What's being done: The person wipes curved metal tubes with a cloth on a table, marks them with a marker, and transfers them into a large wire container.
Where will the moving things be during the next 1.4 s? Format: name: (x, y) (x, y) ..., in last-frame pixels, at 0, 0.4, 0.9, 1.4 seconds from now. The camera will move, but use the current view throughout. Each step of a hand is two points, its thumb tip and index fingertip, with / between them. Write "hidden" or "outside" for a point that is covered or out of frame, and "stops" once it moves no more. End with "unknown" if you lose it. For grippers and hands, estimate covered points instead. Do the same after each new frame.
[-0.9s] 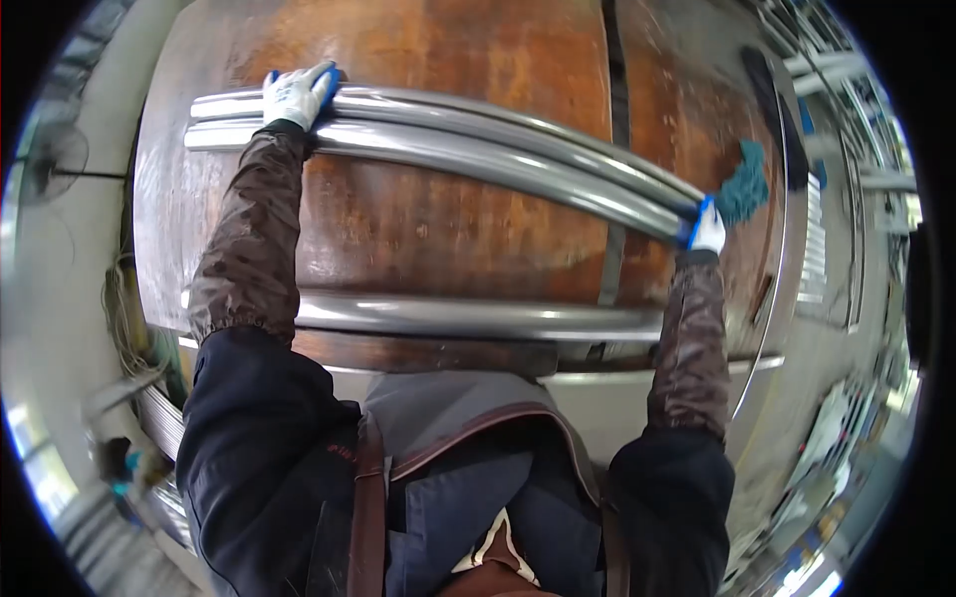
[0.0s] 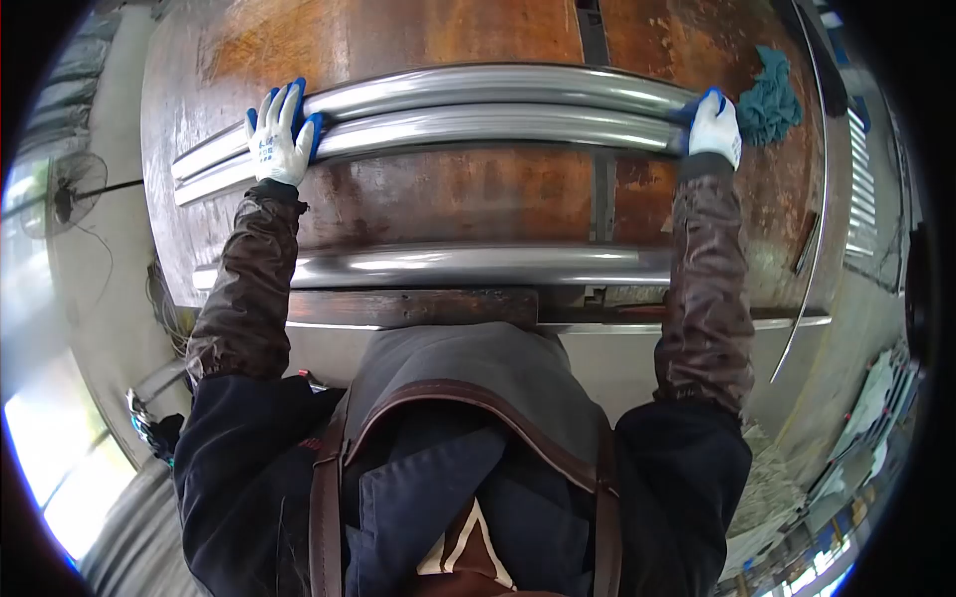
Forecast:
pair of curved shiny metal tubes: (445, 107) (434, 112) (405, 119) (353, 203)
left hand: (316, 117)/(302, 83) (319, 125)/(301, 88) (314, 130)/(291, 91) (277, 230)/(283, 219)
right hand: (707, 95)/(713, 100) (508, 158)/(508, 101) (712, 117)/(730, 109) (733, 296)/(729, 285)

